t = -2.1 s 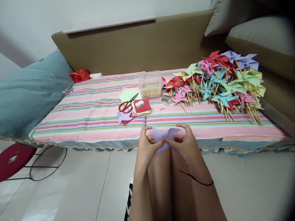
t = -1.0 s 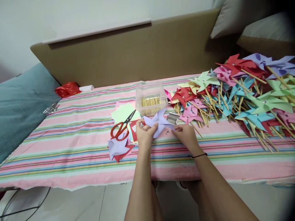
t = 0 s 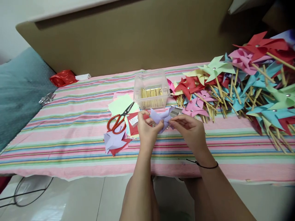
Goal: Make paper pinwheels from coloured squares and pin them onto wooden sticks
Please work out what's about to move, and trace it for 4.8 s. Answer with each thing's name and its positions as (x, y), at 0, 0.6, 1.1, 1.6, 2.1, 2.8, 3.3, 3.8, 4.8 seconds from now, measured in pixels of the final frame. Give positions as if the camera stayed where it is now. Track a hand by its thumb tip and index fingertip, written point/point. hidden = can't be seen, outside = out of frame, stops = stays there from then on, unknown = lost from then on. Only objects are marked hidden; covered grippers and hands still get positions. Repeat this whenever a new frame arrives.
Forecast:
right hand: (171, 121)/(171, 120) (169, 123)/(169, 123) (169, 123)/(169, 123) (170, 124)/(172, 124) (170, 124)/(172, 124) (169, 123)/(171, 123) (170, 123)/(177, 120) (170, 123)/(181, 108) (170, 123)/(182, 108)

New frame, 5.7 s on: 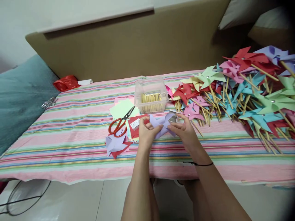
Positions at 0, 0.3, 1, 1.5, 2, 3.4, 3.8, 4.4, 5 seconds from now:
lavender paper pinwheel: (165, 124) (161, 127) (138, 120) (127, 121) (124, 121) (153, 130) (152, 130) (152, 131) (155, 131)
left hand: (164, 125)/(150, 120) (163, 127)/(151, 118) (140, 119)/(130, 117) (125, 120)/(121, 118) (123, 120)/(119, 116) (154, 125)/(143, 111) (151, 125)/(139, 113) (151, 125)/(139, 113) (154, 127)/(140, 110)
right hand: (168, 125)/(176, 115) (165, 127)/(174, 115) (156, 92)/(155, 92) (141, 100)/(143, 98) (142, 97)/(144, 96) (169, 129)/(164, 131) (170, 131)/(165, 134) (169, 131)/(163, 132) (170, 133)/(166, 131)

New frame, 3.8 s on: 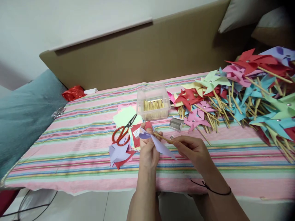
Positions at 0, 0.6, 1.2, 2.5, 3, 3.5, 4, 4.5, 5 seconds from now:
lavender paper pinwheel: (155, 141) (155, 142) (158, 143) (156, 148) (151, 132) (154, 129) (157, 124) (157, 124) (160, 122)
wooden stick: (165, 139) (165, 139) (169, 141) (165, 146) (168, 143) (165, 142) (168, 137) (167, 140) (170, 137)
left hand: (154, 137)/(141, 123) (154, 137)/(141, 122) (156, 139)/(142, 120) (155, 139)/(143, 121) (152, 133)/(140, 124) (155, 127)/(139, 126) (151, 126)/(145, 126) (163, 131)/(152, 127) (150, 128)/(148, 128)
right hand: (174, 142)/(169, 145) (173, 142)/(167, 143) (174, 145)/(170, 142) (171, 148)/(165, 147) (178, 138)/(169, 138) (169, 150)/(170, 152) (171, 145)/(171, 145) (169, 145)/(168, 146) (172, 142)/(172, 142)

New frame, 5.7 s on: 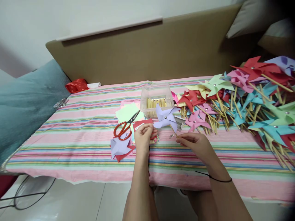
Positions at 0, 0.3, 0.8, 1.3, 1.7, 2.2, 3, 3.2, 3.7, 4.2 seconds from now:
left hand: (155, 124)/(153, 125) (154, 125)/(153, 125) (155, 126)/(154, 125) (157, 130)/(157, 125) (157, 129)/(156, 127) (158, 131)/(158, 131) (159, 132)/(157, 127) (158, 131)/(156, 127) (156, 130)/(155, 129) (157, 130)/(149, 121)

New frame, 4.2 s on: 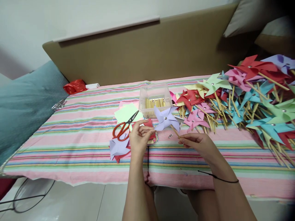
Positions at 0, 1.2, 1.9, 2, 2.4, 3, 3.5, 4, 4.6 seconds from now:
lavender paper pinwheel: (165, 118) (167, 115) (166, 117) (164, 119) (168, 116) (168, 115) stops
wooden stick: (175, 132) (176, 131) (177, 133) (176, 134) (177, 129) stops
silver thumbtack: (165, 118) (167, 114) (166, 117) (164, 119) (168, 115) (168, 114) stops
left hand: (155, 130)/(147, 121) (175, 136)/(170, 132) (151, 122)/(148, 124) (151, 123)/(147, 124) (158, 127)/(153, 125) (161, 130)/(161, 129) (157, 127)/(154, 126) (160, 129)/(156, 124) (158, 127)/(155, 127)

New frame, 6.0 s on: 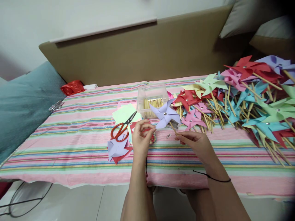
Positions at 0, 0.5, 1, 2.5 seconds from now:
lavender paper pinwheel: (165, 114) (165, 114) (164, 115) (155, 127)
wooden stick: (173, 128) (173, 128) (173, 129) (168, 137)
silver thumbtack: (165, 114) (165, 113) (164, 114) (155, 126)
left hand: (155, 129)/(148, 123) (157, 130)/(150, 123) (156, 129)/(155, 127) (143, 124)/(138, 122)
right hand: (177, 136)/(176, 135) (177, 136)/(175, 136) (176, 137)/(175, 136) (173, 142)/(171, 142)

